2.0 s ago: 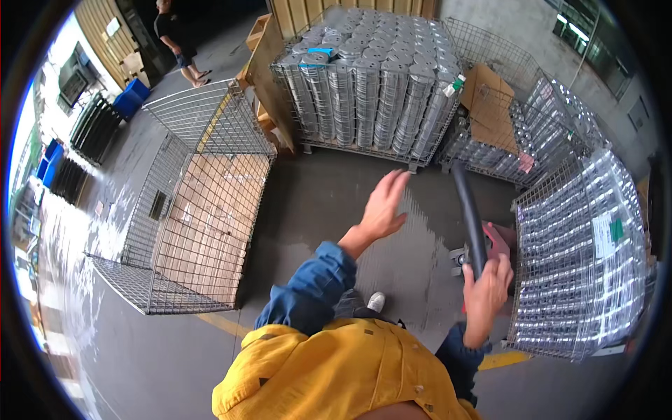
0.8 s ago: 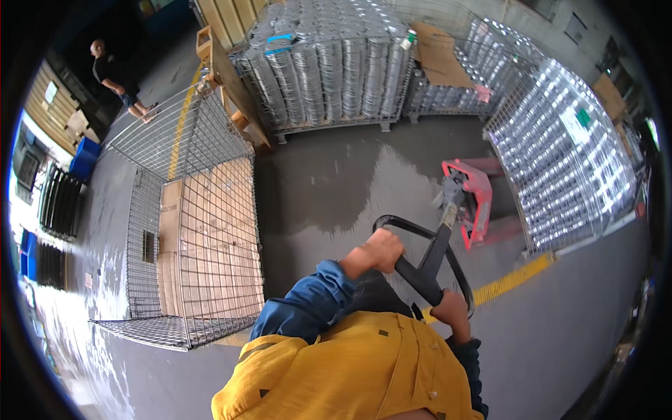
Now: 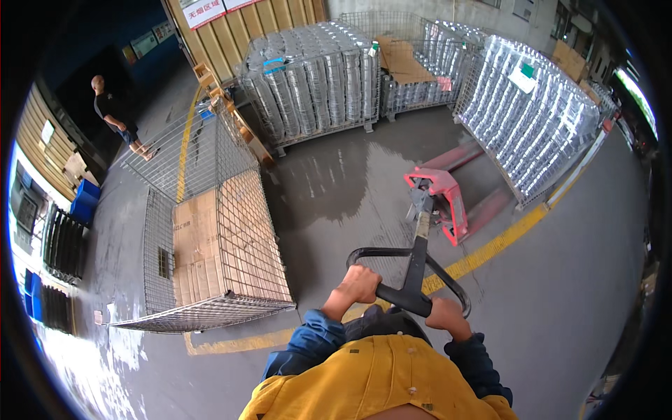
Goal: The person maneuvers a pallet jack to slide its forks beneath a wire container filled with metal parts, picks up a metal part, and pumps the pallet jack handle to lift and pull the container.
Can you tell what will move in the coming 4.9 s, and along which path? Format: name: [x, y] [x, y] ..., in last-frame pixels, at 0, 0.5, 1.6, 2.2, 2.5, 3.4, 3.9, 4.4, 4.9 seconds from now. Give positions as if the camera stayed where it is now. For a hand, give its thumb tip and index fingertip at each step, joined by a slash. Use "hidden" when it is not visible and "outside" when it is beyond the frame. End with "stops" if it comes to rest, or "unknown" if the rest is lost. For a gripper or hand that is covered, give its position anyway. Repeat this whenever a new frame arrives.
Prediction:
red pallet jack with black handle: [430, 202] [422, 284] outside outside outside outside outside outside outside
left hand: [370, 292]/[371, 287] [359, 384]/[363, 373] outside outside outside outside outside unknown
right hand: [432, 317]/[435, 308] [431, 396]/[433, 385] outside unknown

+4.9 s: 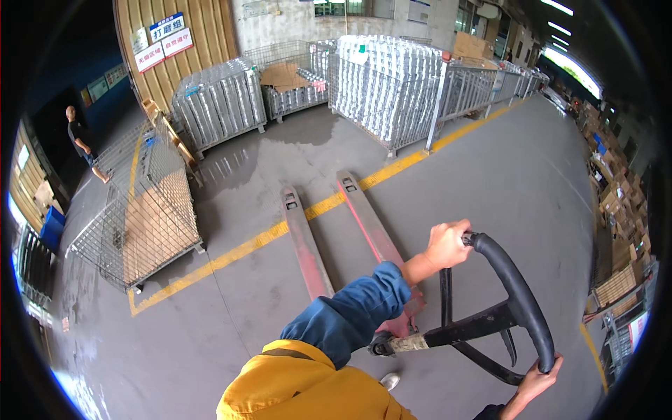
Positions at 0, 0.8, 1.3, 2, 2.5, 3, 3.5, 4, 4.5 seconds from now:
red pallet jack with black handle: [397, 328] [496, 233] [484, 183] [444, 122] [401, 103] [360, 84] [315, 80] [269, 84] [235, 93]
left hand: [465, 243]/[465, 233] [488, 190]/[485, 185] [476, 160]/[474, 160] [413, 113]/[413, 115] [384, 99]/[383, 99] [339, 92]/[340, 92] [294, 91]/[296, 93] [249, 94]/[249, 95] [196, 102]/[193, 104]
right hand: [545, 360]/[554, 353] [562, 211]/[566, 207] [523, 144]/[527, 143] [454, 93]/[458, 92] [407, 72]/[410, 71] [357, 65]/[360, 63] [302, 63]/[304, 61] [261, 66]/[265, 65] [238, 72]/[240, 69]

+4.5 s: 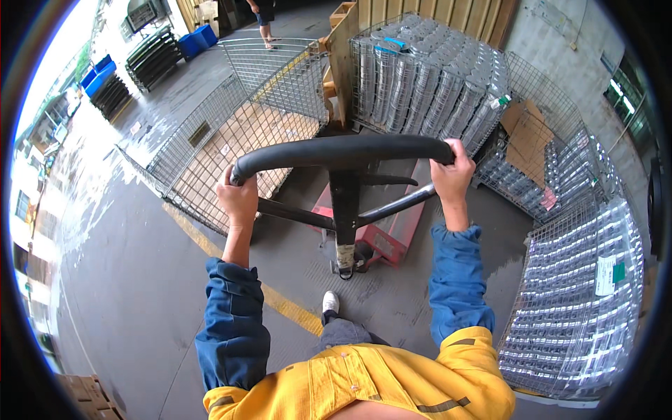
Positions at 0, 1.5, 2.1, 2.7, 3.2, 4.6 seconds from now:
red pallet jack with black handle: [352, 226] [372, 102] [382, 87] [389, 67] [394, 55] [387, 68]
left hand: [252, 167]/[246, 166] [361, 46]/[357, 46] [375, 40]/[370, 40] [370, 40]/[368, 38] [374, 40]/[367, 42] [378, 45]/[376, 42]
right hand: [433, 147]/[442, 147] [461, 79]/[465, 77] [467, 71]/[472, 69] [463, 69]/[467, 67] [461, 65]/[465, 68] [482, 88]/[488, 88]

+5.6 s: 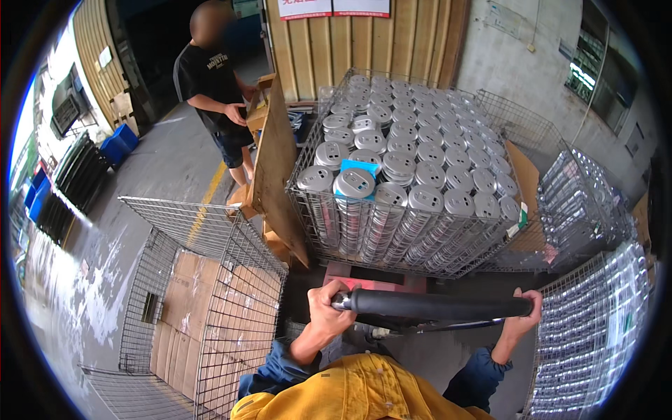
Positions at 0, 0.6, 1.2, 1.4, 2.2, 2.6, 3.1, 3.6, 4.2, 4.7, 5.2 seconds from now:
red pallet jack with black handle: [383, 315] [396, 328] [409, 345] [412, 349] outside outside outside [385, 414] [378, 402] outside outside
left hand: [361, 289]/[346, 300] [359, 297]/[345, 308] [332, 286]/[329, 282] [332, 284]/[328, 280] outside outside outside outside outside outside outside
right hand: [518, 289]/[523, 298] [518, 296]/[523, 304] [495, 316]/[507, 300] [495, 311]/[507, 303] outside outside outside outside outside outside outside

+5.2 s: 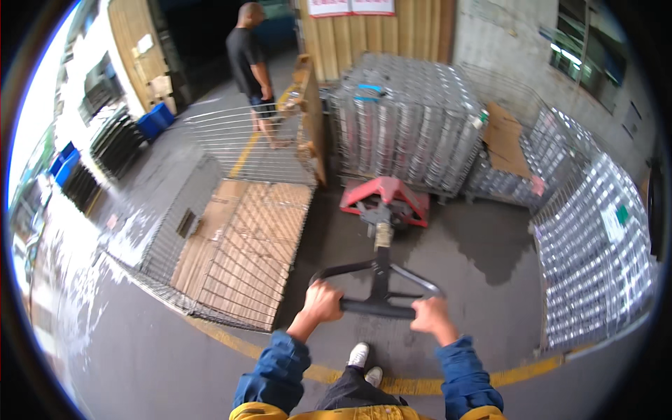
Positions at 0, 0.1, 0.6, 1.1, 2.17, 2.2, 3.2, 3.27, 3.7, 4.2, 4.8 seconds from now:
red pallet jack with black handle: [383, 220] [383, 219] [383, 219] [387, 213] [389, 215] [389, 215] [401, 207] [403, 207] [434, 182] [435, 130] [429, 123]
left hand: [337, 308]/[337, 300] [346, 269]/[346, 260] [338, 341]/[337, 337] [341, 294]/[343, 286] [339, 330]/[339, 324] [338, 331]/[338, 324] [344, 242]/[345, 237] [340, 268]/[340, 261] [355, 222]/[358, 211] [364, 94]/[365, 86] [363, 85]/[363, 81]
right hand: [418, 320]/[415, 313] [432, 281]/[428, 272] [409, 350]/[407, 346] [427, 306]/[426, 299] [409, 339]/[408, 332] [409, 339]/[408, 332] [435, 251]/[433, 244] [431, 277]/[428, 270] [438, 235]/[443, 218] [436, 109]/[437, 97] [463, 120]/[466, 113]

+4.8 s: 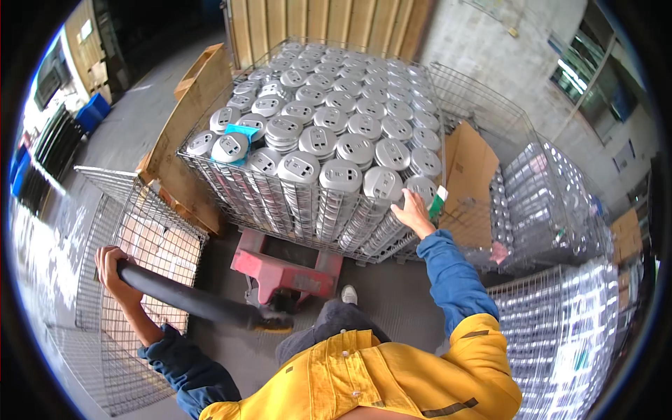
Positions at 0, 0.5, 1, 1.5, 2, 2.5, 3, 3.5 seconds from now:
red pallet jack with black handle: [271, 299] [281, 286] [280, 289] [283, 286] [286, 284] [294, 276] [294, 276] [292, 282]
round silver metal part: [383, 184] [377, 182] [375, 182] [415, 162] [416, 177] [423, 171] [429, 167] [428, 166]
left hand: [131, 258]/[123, 258] [122, 263]/[117, 267] [122, 261]/[117, 265] [118, 266]/[113, 273] [116, 270]/[112, 275] [120, 264]/[117, 270] [115, 267]/[112, 273] [112, 274]/[108, 279]
right hand: [392, 207]/[405, 188] [364, 201]/[379, 170] [365, 202]/[375, 165] [441, 160]/[411, 151] [451, 172]/[406, 158] [462, 168]/[413, 149] [466, 165]/[422, 149] [455, 166]/[422, 154]

